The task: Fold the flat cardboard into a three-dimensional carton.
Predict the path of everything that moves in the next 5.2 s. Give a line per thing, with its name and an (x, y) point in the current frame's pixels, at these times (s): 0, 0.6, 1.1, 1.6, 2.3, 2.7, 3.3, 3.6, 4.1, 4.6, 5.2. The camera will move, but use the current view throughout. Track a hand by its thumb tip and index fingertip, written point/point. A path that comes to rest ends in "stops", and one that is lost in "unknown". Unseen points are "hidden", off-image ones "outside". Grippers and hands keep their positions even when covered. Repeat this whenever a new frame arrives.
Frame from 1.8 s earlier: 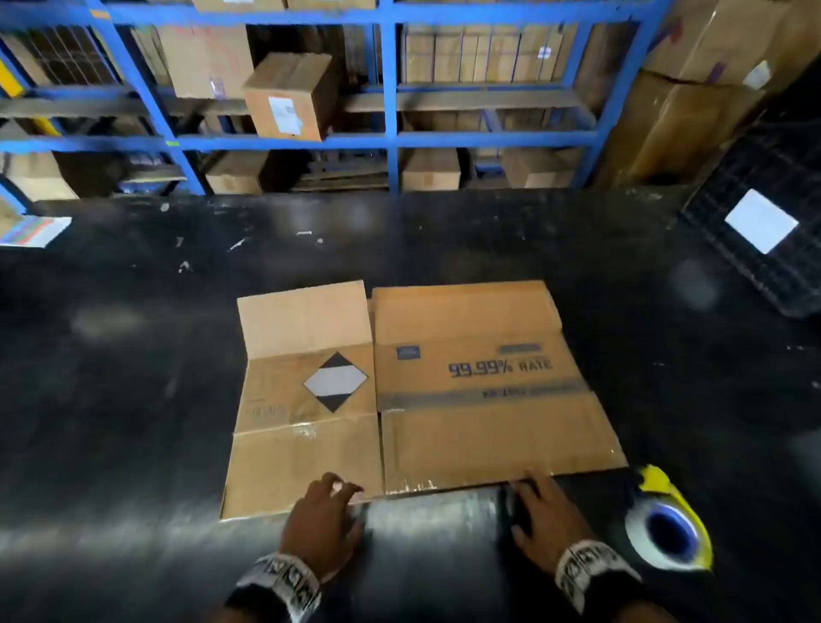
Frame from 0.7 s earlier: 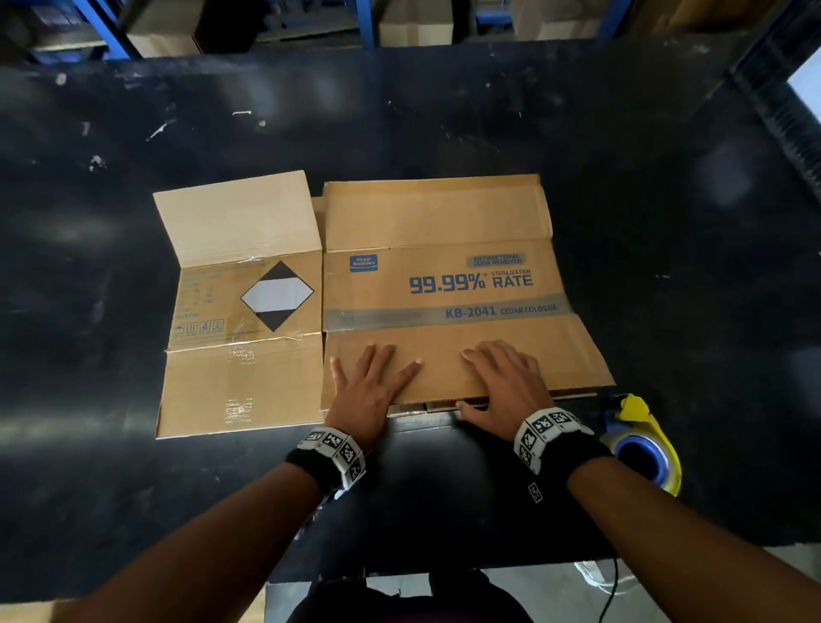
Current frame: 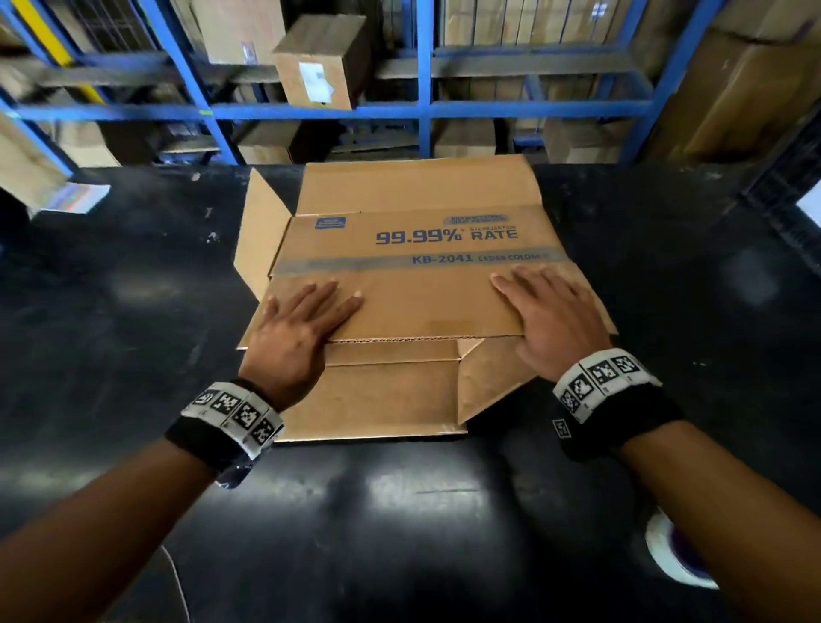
brown cardboard carton: (417, 293) (363, 291) (349, 294) (343, 295) (353, 288) (353, 288) (358, 283) (360, 263) (365, 243) (378, 307) (385, 316)
left hand: (320, 342)/(355, 294) (247, 392)/(267, 322) (217, 413)/(240, 330) (216, 388)/(223, 326) (193, 400)/(137, 320) (264, 459)/(242, 411) (295, 432)/(260, 408) (282, 407)/(262, 377) (180, 267)/(189, 289) (239, 332)/(252, 352) (296, 338)/(243, 303)
right hand: (514, 334)/(499, 276) (442, 375)/(438, 305) (490, 382)/(418, 316) (432, 371)/(427, 310) (492, 382)/(527, 284) (457, 432)/(472, 397) (449, 421)/(454, 384) (458, 381)/(478, 352) (526, 233)/(538, 281) (508, 337)/(510, 328) (479, 341)/(524, 296)

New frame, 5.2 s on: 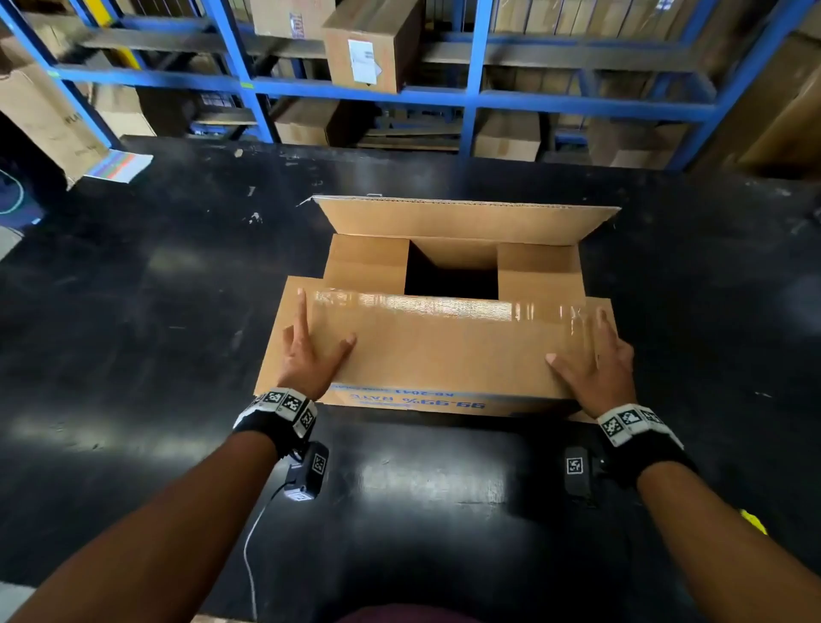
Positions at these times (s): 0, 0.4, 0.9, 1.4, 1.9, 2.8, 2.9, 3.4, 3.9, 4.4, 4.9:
brown cardboard carton: (449, 321) (450, 317) (455, 328) (457, 330) (463, 319) (464, 282) (465, 281) (472, 248) (453, 372) (453, 398) (454, 409)
left hand: (356, 337)/(303, 295) (355, 340)/(328, 298) (366, 357)/(312, 307) (373, 343)/(333, 285) (363, 319)/(331, 268) (356, 271)/(326, 218) (355, 269)/(325, 215) (364, 257)/(326, 192) (360, 364)/(330, 310) (361, 381)/(323, 327) (360, 384)/(324, 333)
right hand: (547, 356)/(598, 313) (549, 354)/(579, 317) (571, 293)/(665, 220) (552, 357)/(582, 308) (567, 328)/(599, 286) (580, 284)/(619, 233) (581, 282)/(619, 230) (580, 272)/(636, 210) (541, 381)/(581, 331) (538, 401)/(582, 350) (539, 401)/(583, 358)

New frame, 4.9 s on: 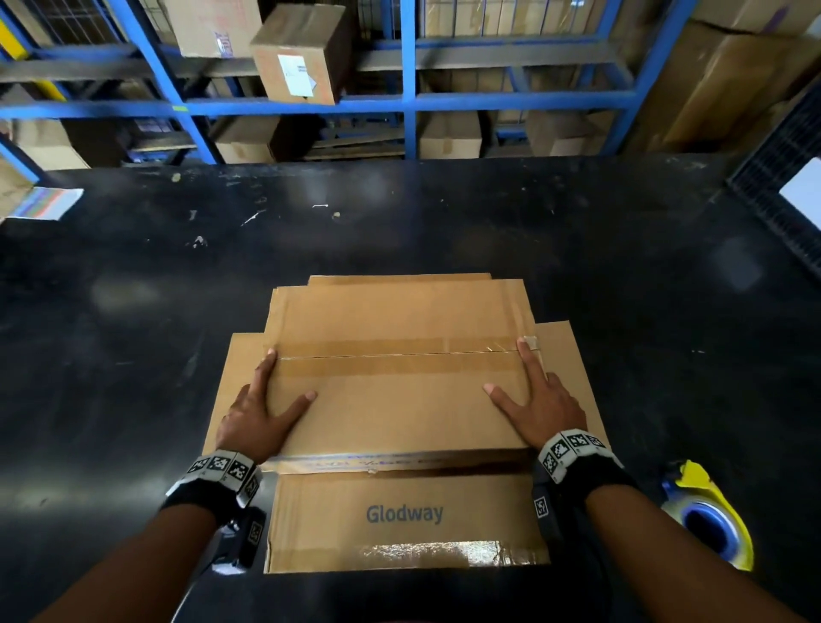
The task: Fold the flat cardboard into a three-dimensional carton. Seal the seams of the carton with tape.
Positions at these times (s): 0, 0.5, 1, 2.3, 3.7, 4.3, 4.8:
brown cardboard carton: (404, 405) (405, 409) (402, 396) (400, 401) (382, 390) stops
yellow and blue tape dispenser: (708, 516) (708, 516) (708, 516) (486, 325) (322, 331) (324, 329) (290, 335)
left hand: (312, 394)/(272, 349) (371, 399)/(346, 344) (479, 404)/(467, 359) (482, 407)/(456, 362) (274, 330)/(277, 317) (287, 333)/(293, 318) (264, 337)/(259, 322)
right hand: (488, 386)/(524, 339) (490, 387)/(526, 342) (566, 401)/(584, 365) (491, 351)/(495, 309) (341, 356)/(337, 310) (339, 355)/(337, 309) (311, 357)/(295, 318)

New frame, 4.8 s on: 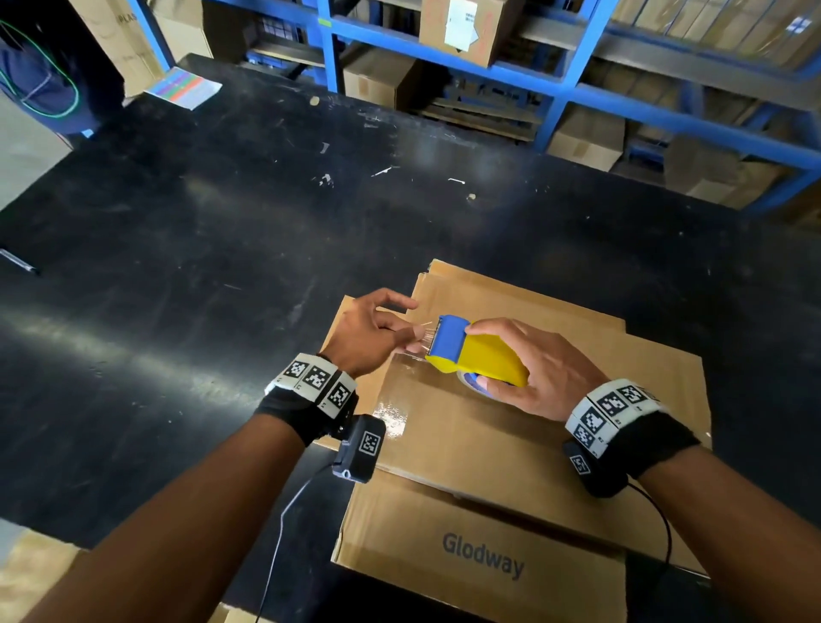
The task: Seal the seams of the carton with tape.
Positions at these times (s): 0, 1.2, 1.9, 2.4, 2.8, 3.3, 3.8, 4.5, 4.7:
brown cardboard carton: (513, 430) (513, 430) (513, 430) (520, 426) (528, 433) (533, 435) (530, 441) (512, 433) (517, 430)
yellow and blue tape dispenser: (477, 356) (469, 362) (469, 363) (530, 377) (655, 420) (691, 433) outside outside (803, 500)
left hand: (418, 331)/(414, 311) (381, 338)/(371, 324) (389, 352)/(388, 321) (421, 388)/(423, 328) (423, 389)/(426, 328) (566, 453)/(562, 369) (576, 459)/(574, 373) (558, 452)/(609, 389) (629, 495)/(655, 423)
right hand: (481, 382)/(473, 330) (476, 388)/(466, 345) (476, 387)/(466, 346) (533, 399)/(515, 350) (653, 444)/(621, 390) (655, 441)/(629, 391) outside (779, 497)/(748, 447) (760, 499)/(728, 461)

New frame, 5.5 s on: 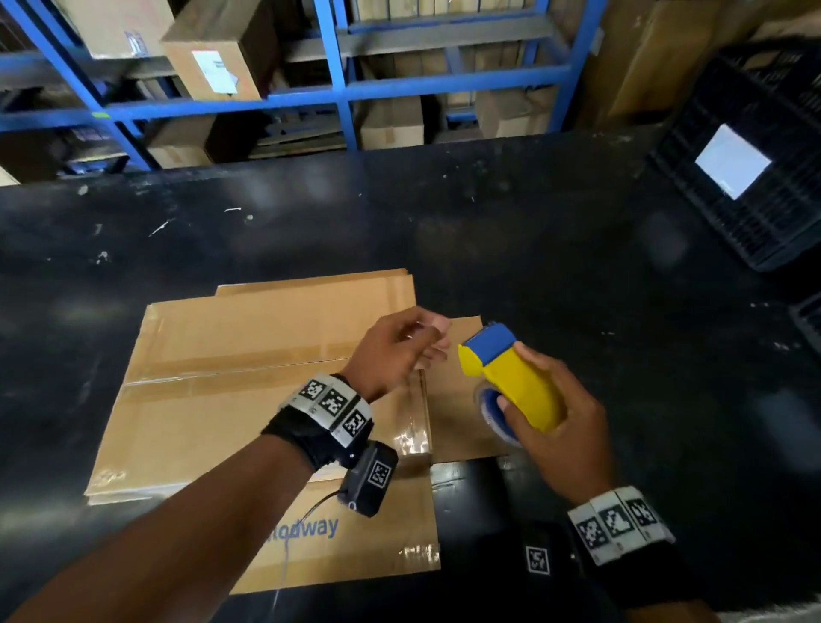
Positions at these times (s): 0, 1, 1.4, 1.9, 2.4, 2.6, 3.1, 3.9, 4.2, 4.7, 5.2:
yellow and blue tape dispenser: (512, 383) (383, 393) (397, 366) (398, 327) (399, 329) (399, 329) (399, 338) (398, 373) (418, 515) (419, 532) (427, 509)
left hand: (440, 328)/(445, 329) (385, 322)/(392, 295) (381, 249)/(396, 227) (402, 266)/(407, 246) (405, 271)/(410, 255) (409, 275)/(410, 265) (395, 272)/(407, 265) (353, 441)/(376, 333) (354, 441)/(377, 333) (355, 442)/(377, 333) (408, 471)/(429, 411)
right hand: (501, 406)/(521, 351) (356, 422)/(407, 365) (367, 394)/(415, 336) (378, 345)/(417, 302) (372, 344)/(415, 309) (373, 344)/(415, 307) (378, 351)/(414, 314) (381, 384)/(419, 349) (386, 546)/(430, 488) (400, 558)/(439, 507) (410, 523)/(437, 491)

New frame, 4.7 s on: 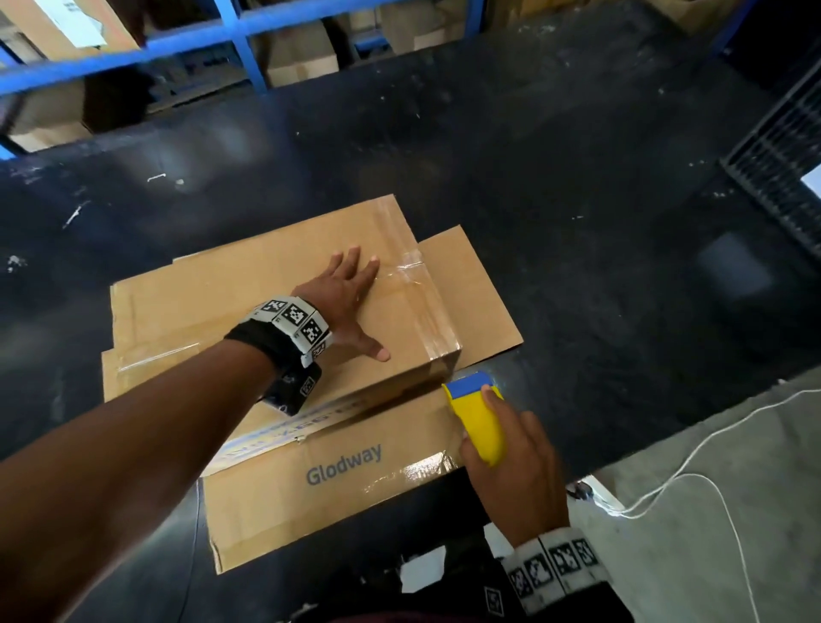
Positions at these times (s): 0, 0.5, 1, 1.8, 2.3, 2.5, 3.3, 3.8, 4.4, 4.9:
brown cardboard carton: (289, 353) (290, 352) (291, 352) (334, 345) (349, 338) stops
yellow and blue tape dispenser: (475, 415) (472, 397) (490, 444) (190, 367) (175, 388) (163, 389) (118, 365) (121, 389) (142, 385) (152, 389)
left hand: (386, 360)/(374, 255) (447, 369)/(449, 313) (453, 370)/(445, 308) (212, 454)/(182, 408) (119, 335)/(132, 320) (133, 329)/(155, 308) (144, 312)/(145, 283) (129, 269)/(126, 244) (169, 286)/(165, 262) (186, 300)/(180, 284)
right hand: (464, 442)/(486, 389) (463, 411)/(476, 382) (481, 451)/(488, 423) (186, 395)/(193, 329) (184, 420)/(176, 353) (169, 425)/(165, 354) (108, 398)/(121, 319) (106, 420)/(127, 346) (121, 413)/(152, 348) (136, 419)/(160, 354)

